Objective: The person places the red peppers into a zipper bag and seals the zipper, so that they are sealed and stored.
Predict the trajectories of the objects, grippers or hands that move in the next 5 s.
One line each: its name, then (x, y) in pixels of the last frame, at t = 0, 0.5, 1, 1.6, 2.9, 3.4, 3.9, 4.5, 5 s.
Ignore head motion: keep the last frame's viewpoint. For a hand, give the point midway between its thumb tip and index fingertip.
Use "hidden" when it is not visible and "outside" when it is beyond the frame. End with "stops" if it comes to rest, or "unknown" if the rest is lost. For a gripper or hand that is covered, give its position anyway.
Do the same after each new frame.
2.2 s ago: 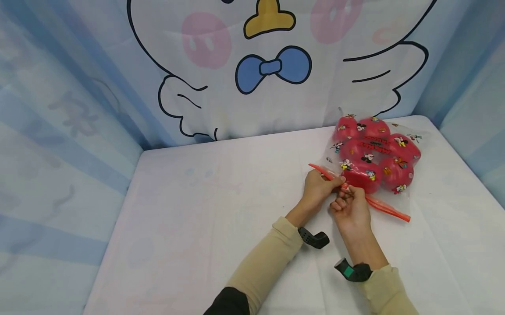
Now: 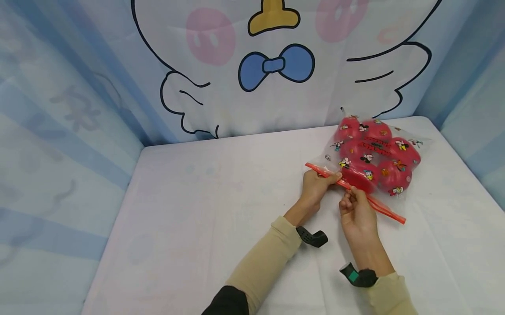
right hand: (352, 186) (348, 182) (344, 180) (345, 179) (344, 186) (340, 199) (359, 178) (346, 170) (345, 168)

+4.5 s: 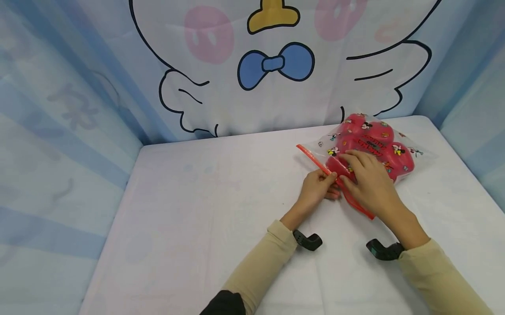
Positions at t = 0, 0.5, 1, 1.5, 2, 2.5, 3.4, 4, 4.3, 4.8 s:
left hand: (337, 177) (335, 179) (336, 180) (336, 179) (338, 179) (331, 172) (324, 165) (323, 166) (319, 160) (318, 160)
right hand: (341, 169) (341, 168) (343, 170) (343, 179) (342, 186) (336, 184) (334, 181) (338, 185) (347, 195) (358, 207)

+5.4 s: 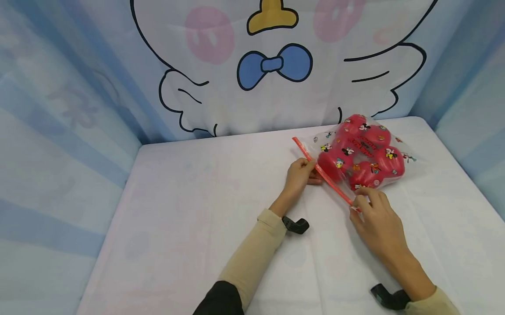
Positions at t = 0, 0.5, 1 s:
clear cartoon-printed zipper bag of red peppers: (357, 155) (352, 156) (336, 160)
left hand: (318, 164) (320, 176) (298, 171)
right hand: (354, 209) (338, 206) (324, 212)

